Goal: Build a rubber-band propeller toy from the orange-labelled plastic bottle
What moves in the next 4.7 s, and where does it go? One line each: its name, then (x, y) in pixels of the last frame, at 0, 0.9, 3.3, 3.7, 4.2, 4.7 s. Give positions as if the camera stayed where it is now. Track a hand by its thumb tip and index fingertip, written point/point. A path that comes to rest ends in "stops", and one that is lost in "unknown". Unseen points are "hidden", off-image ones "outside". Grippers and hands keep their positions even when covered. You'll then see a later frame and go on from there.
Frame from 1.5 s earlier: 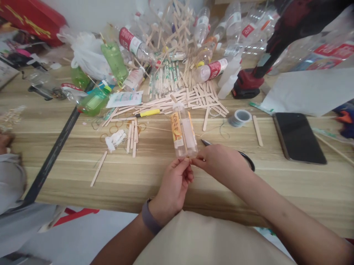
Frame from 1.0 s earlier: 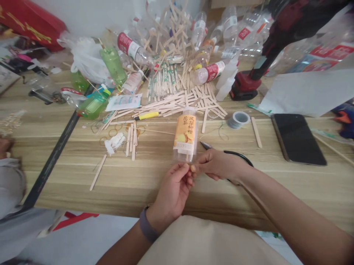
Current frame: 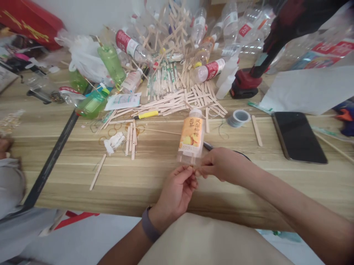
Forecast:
orange-labelled plastic bottle with stick propeller: (192, 138) (182, 132) (180, 148) (186, 151) stops
left hand: (196, 166)/(193, 171) (190, 164)/(192, 167) (166, 141)/(149, 130) (164, 141)/(162, 131) (168, 140)/(167, 131) (166, 143)/(169, 132)
right hand: (198, 169)/(208, 179) (188, 157)/(192, 167) (214, 163)/(211, 156) (221, 163)/(219, 164) (222, 164)/(224, 165) (222, 164)/(220, 164)

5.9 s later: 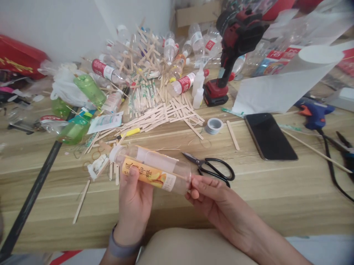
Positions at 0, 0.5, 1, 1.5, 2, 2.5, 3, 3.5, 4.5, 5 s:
orange-labelled plastic bottle with stick propeller: (153, 169) (155, 171) (159, 175) (156, 173) (157, 172) (152, 173) (152, 175) (154, 177) (154, 185) (152, 178)
left hand: (134, 161)/(132, 150) (132, 162)/(135, 152) (136, 160)/(144, 154) (135, 161)/(140, 153) (136, 159)/(139, 152) (131, 163)/(128, 150) (139, 171)/(126, 151) (138, 173)/(127, 152) (131, 175)/(131, 154) (131, 168)/(127, 153)
right hand: (191, 181)/(191, 183) (192, 188)/(191, 190) (189, 195)/(190, 194) (188, 189)/(190, 186) (187, 184)/(189, 182) (185, 185)/(188, 189) (186, 189)/(187, 196) (189, 195)/(193, 204) (193, 207)/(204, 223) (193, 192)/(189, 190)

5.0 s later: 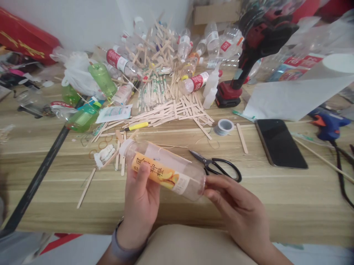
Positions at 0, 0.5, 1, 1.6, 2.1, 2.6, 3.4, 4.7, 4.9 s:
orange-labelled plastic bottle with stick propeller: (164, 170) (166, 172) (168, 173) (168, 170) (162, 172) (158, 177) (152, 179) (161, 163) (158, 170)
left hand: (145, 159)/(138, 145) (146, 158)/(145, 147) (146, 159)/(145, 147) (157, 167)/(143, 151) (156, 169)/(144, 156) (140, 162)/(147, 150) (141, 159)/(155, 151) (161, 173)/(160, 147) (166, 183)/(161, 151)
right hand: (204, 188)/(201, 186) (208, 192)/(206, 189) (208, 193)/(204, 193) (200, 181)/(196, 188) unknown

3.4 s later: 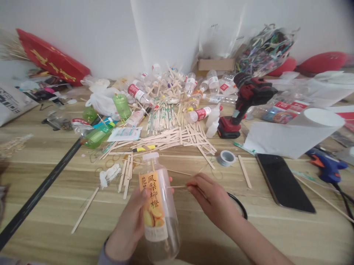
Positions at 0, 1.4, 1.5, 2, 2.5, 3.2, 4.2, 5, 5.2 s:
orange-labelled plastic bottle with stick propeller: (158, 207) (168, 192) (166, 198) (184, 212) (171, 208) (169, 195) (168, 194) (170, 195) (167, 192)
left hand: (151, 185)/(162, 178) (169, 203)/(167, 174) (174, 213)/(168, 178) (195, 255)/(187, 198) (168, 222)/(173, 186) (150, 189)/(165, 174) (150, 187)/(163, 172) (152, 185)/(165, 172) (151, 182)/(163, 171)

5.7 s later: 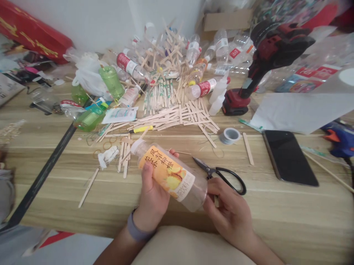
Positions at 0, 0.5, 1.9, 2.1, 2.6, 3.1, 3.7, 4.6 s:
orange-labelled plastic bottle with stick propeller: (170, 174) (173, 174) (172, 173) (175, 174) (167, 173) (182, 189) (178, 188) (161, 186)
left hand: (148, 158)/(164, 151) (150, 152)/(170, 153) (153, 166)/(162, 146) (156, 169)/(162, 147) (155, 177)/(161, 150) (196, 226)/(177, 163) (187, 232)/(178, 169) (150, 178)/(164, 159)
right hand: (204, 191)/(202, 199) (202, 190)/(199, 194) (208, 185)/(203, 194) (211, 184)/(208, 202) (200, 183)/(194, 192) unknown

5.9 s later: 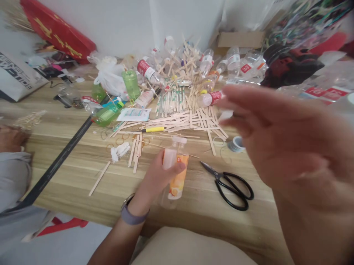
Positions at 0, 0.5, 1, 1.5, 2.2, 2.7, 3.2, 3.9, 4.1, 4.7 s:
orange-labelled plastic bottle with stick propeller: (174, 173) (179, 176) (181, 176) (172, 172) (174, 157) (174, 157) (182, 153) (178, 160) stops
left hand: (185, 162)/(177, 157) (190, 166)/(181, 158) (192, 174)/(179, 160) (166, 145)/(180, 154) (160, 141)/(167, 139) (160, 143)/(163, 137) (168, 146)/(171, 139) (170, 152)/(173, 143) stops
right hand: (240, 141)/(216, 102) (232, 144)/(213, 134) (249, 160)/(221, 149) (199, 175)/(192, 160) (200, 172)/(201, 172) (203, 170)/(202, 173) (209, 165)/(213, 188) (206, 179)/(206, 191) (204, 180)/(205, 187) (207, 183)/(208, 195)

